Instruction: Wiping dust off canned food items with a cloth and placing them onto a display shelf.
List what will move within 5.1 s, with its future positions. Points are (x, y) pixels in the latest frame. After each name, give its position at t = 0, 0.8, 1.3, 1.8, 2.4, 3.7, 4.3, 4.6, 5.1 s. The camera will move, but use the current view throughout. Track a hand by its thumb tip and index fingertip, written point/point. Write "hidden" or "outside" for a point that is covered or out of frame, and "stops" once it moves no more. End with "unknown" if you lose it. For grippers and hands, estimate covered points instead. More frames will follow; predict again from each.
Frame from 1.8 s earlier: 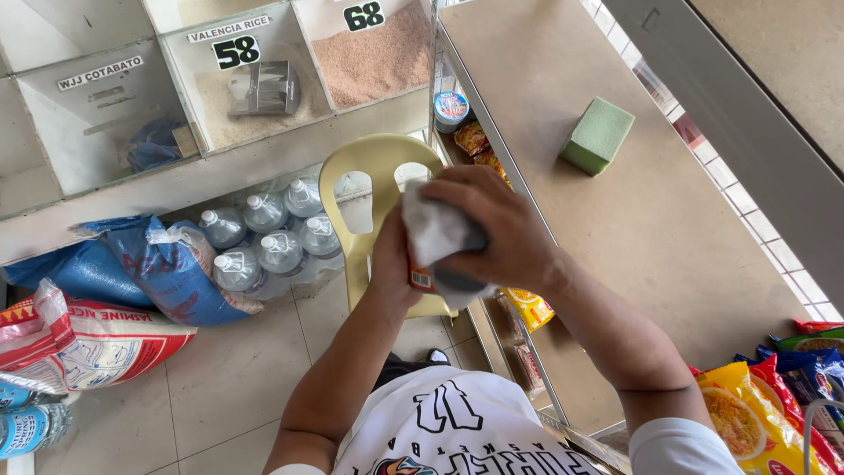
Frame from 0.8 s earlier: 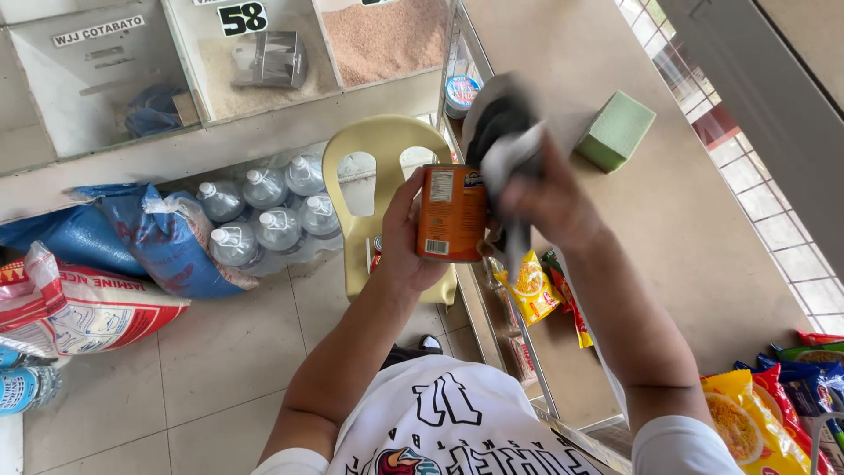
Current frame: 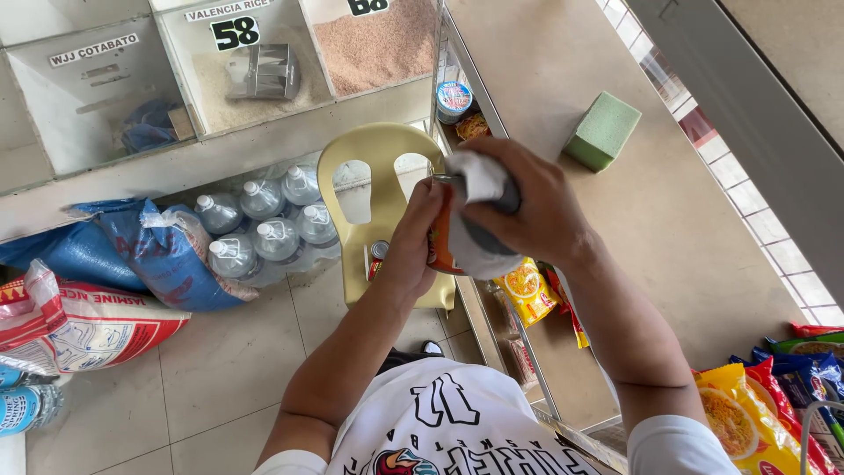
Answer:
orange Argentina beef loaf can: (446, 227) hidden hidden hidden hidden hidden (433, 210) (423, 204) (442, 199)
grey and white cloth: (483, 214) (448, 220) (457, 213) (469, 197) (523, 181) (517, 197) (471, 205) (461, 201) (465, 244)
left hand: (436, 187)/(449, 179) (419, 164)/(460, 164) (430, 161)/(471, 163) (411, 172)/(441, 177) (413, 171)/(455, 165) (492, 256)/(483, 196) (483, 228)/(453, 159) (470, 224)/(447, 159) (474, 226)/(452, 168)
right hand: (450, 216)/(458, 149) (442, 278)/(426, 187) (453, 257)/(442, 187) (445, 249)/(468, 129) (504, 157)/(544, 107) (504, 177)/(509, 140) (477, 243)/(461, 187) (461, 239)/(453, 184) (461, 269)/(456, 218)

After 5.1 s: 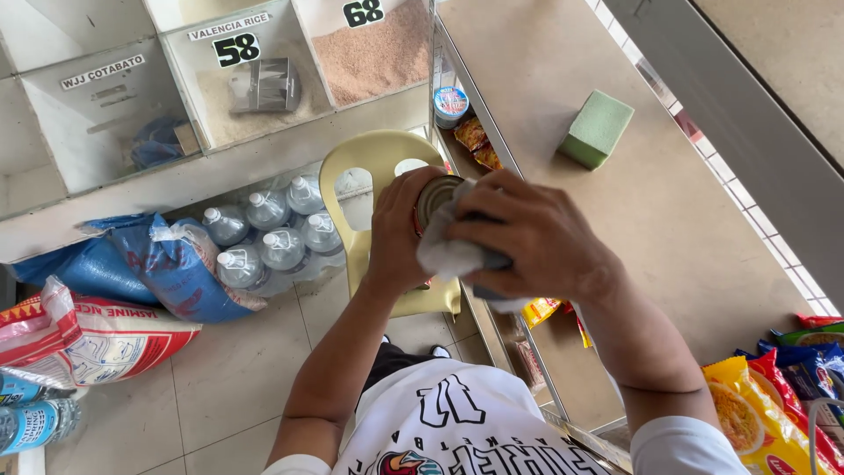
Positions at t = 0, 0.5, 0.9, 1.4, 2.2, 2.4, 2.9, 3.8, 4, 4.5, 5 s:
orange Argentina beef loaf can: (437, 205) (416, 204) (377, 160) (381, 172) (392, 178) (393, 182) (402, 192) (409, 196) (407, 194) (402, 182) (429, 214)
grey and white cloth: (459, 248) (507, 224) (393, 207) (424, 170) (413, 236) (428, 210) (435, 242) (449, 222) (453, 215) (511, 198) (460, 235)
left hand: (470, 229)/(444, 173) (417, 201)/(401, 166) (347, 157)/(404, 147) (345, 156)/(398, 151) (357, 166)/(404, 171) (350, 166)/(407, 164) (363, 169)/(401, 168) (371, 176)/(410, 177) (370, 177)/(410, 176) (350, 177)/(397, 162) (407, 215)/(439, 185)
right hand: (455, 273)/(449, 222) (483, 215)/(484, 192) (412, 245)/(401, 198) (434, 206)/(418, 178) (433, 256)/(414, 227) (446, 231)/(425, 200) (452, 255)/(433, 229) (458, 251)/(436, 223) (458, 255)/(441, 221) (508, 199)/(499, 164) (466, 250)/(436, 190)

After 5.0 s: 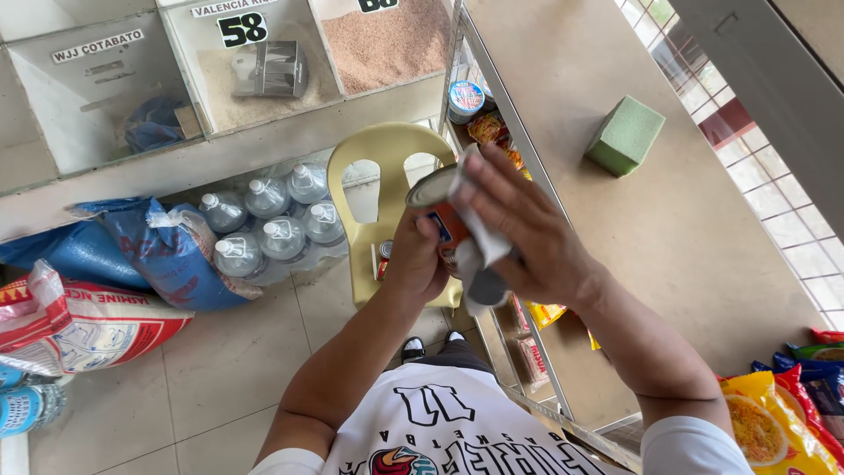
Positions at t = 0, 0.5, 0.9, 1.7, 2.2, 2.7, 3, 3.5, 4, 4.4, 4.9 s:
orange Argentina beef loaf can: (443, 218) (439, 199) (432, 209) (427, 189) (434, 205) (433, 191) (435, 187) (447, 218) (436, 196) (449, 218) (436, 204)
grey and white cloth: (480, 243) (462, 272) (545, 177) (452, 222) (502, 215) (439, 248) (439, 238) (486, 226) (449, 238) (485, 280) (477, 247)
left hand: (421, 218)/(454, 188) (396, 176)/(449, 183) (387, 183)/(431, 172) (412, 189)/(463, 193) (387, 179)/(435, 169) (399, 186)/(454, 186) (403, 180)/(454, 182) (409, 178)/(455, 184) (398, 172)/(458, 187) (410, 183)/(447, 190) (387, 170)/(432, 177)
right hand: (485, 259)/(456, 195) (482, 304)/(438, 269) (566, 204)/(552, 195) (482, 296)/(434, 242) (514, 201)/(474, 179) (475, 312)/(419, 260) (461, 289)/(420, 238) (507, 221)/(499, 232) (478, 300)/(436, 253) (503, 307)/(465, 287) (485, 251)/(469, 228)

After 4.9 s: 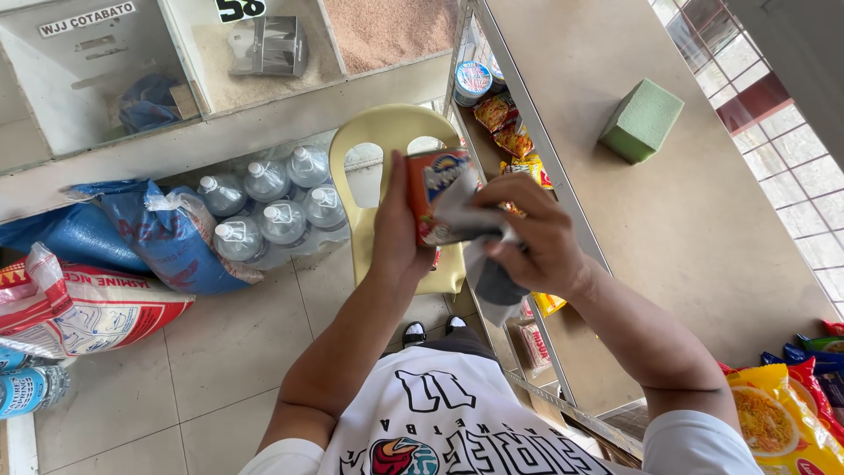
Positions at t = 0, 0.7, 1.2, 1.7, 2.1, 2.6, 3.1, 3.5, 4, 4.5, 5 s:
orange Argentina beef loaf can: (439, 194) (452, 219) (453, 206) (447, 215) (444, 220) (426, 200) (432, 203) (458, 213) (405, 179) (437, 195) (452, 209)
grey and white cloth: (483, 240) (503, 227) (505, 235) (502, 219) (499, 214) (471, 232) (500, 278) (539, 203) (455, 227) (484, 255) (507, 254)
left hand: (388, 159)/(435, 165) (425, 175)/(454, 183) (404, 166)/(459, 169) (387, 171)/(450, 186) (387, 186)/(438, 183) (379, 186)/(426, 180) (371, 169)/(429, 160) (390, 178)/(449, 171) (356, 174)/(454, 163) (384, 172)/(442, 153) (453, 197)/(445, 174)
right hand: (491, 245)/(474, 220) (499, 230)/(483, 199) (493, 231)/(487, 199) (486, 238)/(483, 195) (485, 213)/(476, 172) (468, 302)/(443, 239) (475, 296)/(465, 267) (552, 191)/(530, 180) (469, 290)/(443, 254) (494, 282)/(471, 247) (506, 275)/(491, 246)

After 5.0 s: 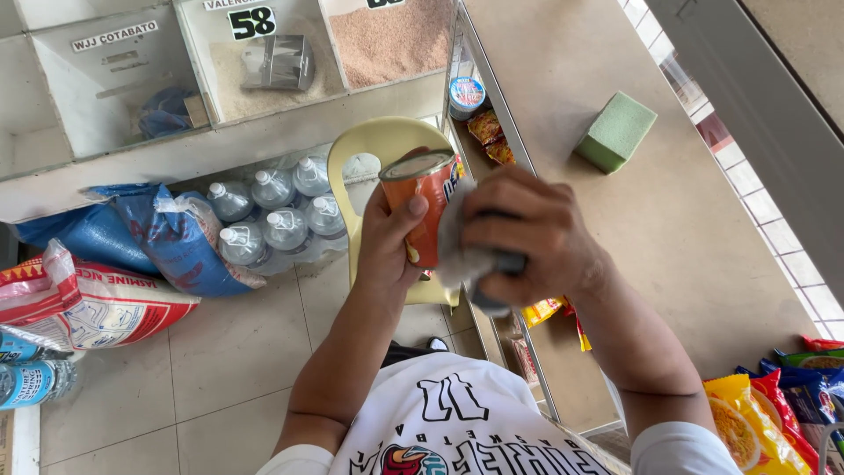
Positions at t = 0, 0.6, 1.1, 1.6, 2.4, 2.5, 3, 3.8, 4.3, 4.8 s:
orange Argentina beef loaf can: (425, 207) (415, 205) (407, 181) (401, 186) (420, 196) (421, 198) (422, 186) (428, 197) (433, 215) (431, 201)
grey and white cloth: (470, 248) (444, 228) (451, 231) (478, 255) (465, 231) (475, 259) (437, 260) (497, 219) (480, 209) (465, 285)
left hand: (423, 195)/(421, 174) (395, 176)/(423, 156) (356, 163)/(409, 154) (350, 164)/(388, 155) (388, 176)/(420, 164) (380, 177)/(417, 162) (383, 175)/(433, 173) (379, 169)/(432, 158) (389, 176)/(438, 164) (423, 188)/(430, 174)
right hand: (468, 267)/(456, 240) (445, 249)/(433, 217) (442, 250)/(442, 209) (456, 258)/(449, 231) (448, 220)/(452, 206) (446, 246)/(454, 236) (430, 271)/(426, 260) (475, 194)/(506, 171) (446, 231)/(454, 196) (446, 284)/(451, 267)

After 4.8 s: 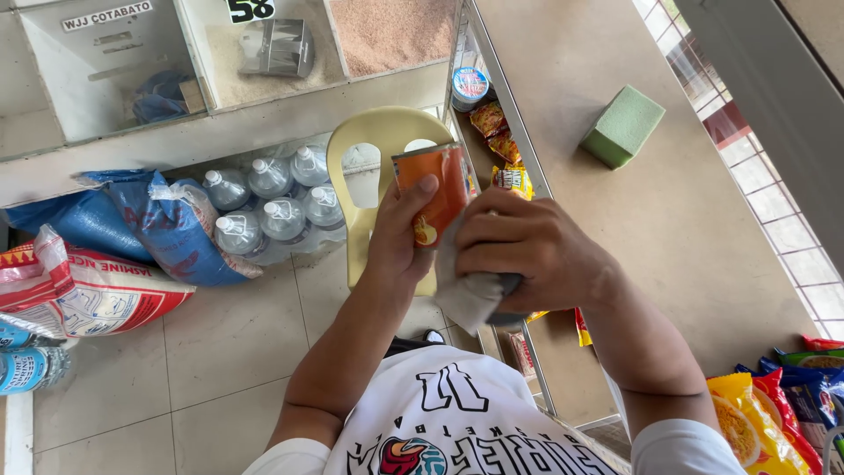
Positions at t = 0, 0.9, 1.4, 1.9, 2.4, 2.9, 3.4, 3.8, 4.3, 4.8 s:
orange Argentina beef loaf can: (434, 193) (448, 218) (448, 200) (449, 200) (444, 197) (445, 188) (450, 216) (394, 163) (393, 154) (405, 165)
grey and white cloth: (471, 280) (491, 208) (485, 206) (487, 214) (476, 207) (485, 191) (491, 170) (424, 192) (428, 185) (442, 204)
left hand: (426, 179)/(433, 164) (429, 184)/(452, 150) (431, 186)/(423, 147) (408, 179)/(408, 156) (410, 175)/(402, 170) (461, 199)/(434, 154) (426, 192)/(451, 182) (350, 150)/(421, 146) (361, 145)/(412, 152) (366, 146)/(415, 154)
right hand: (450, 279)/(457, 262) (468, 184)/(504, 164) (467, 192)/(497, 146) (478, 178)/(465, 145) (482, 156)/(467, 142) (471, 182)/(480, 147) (493, 170)/(509, 130) (427, 237)/(414, 186) (454, 206)/(443, 168) (438, 235)/(425, 215)

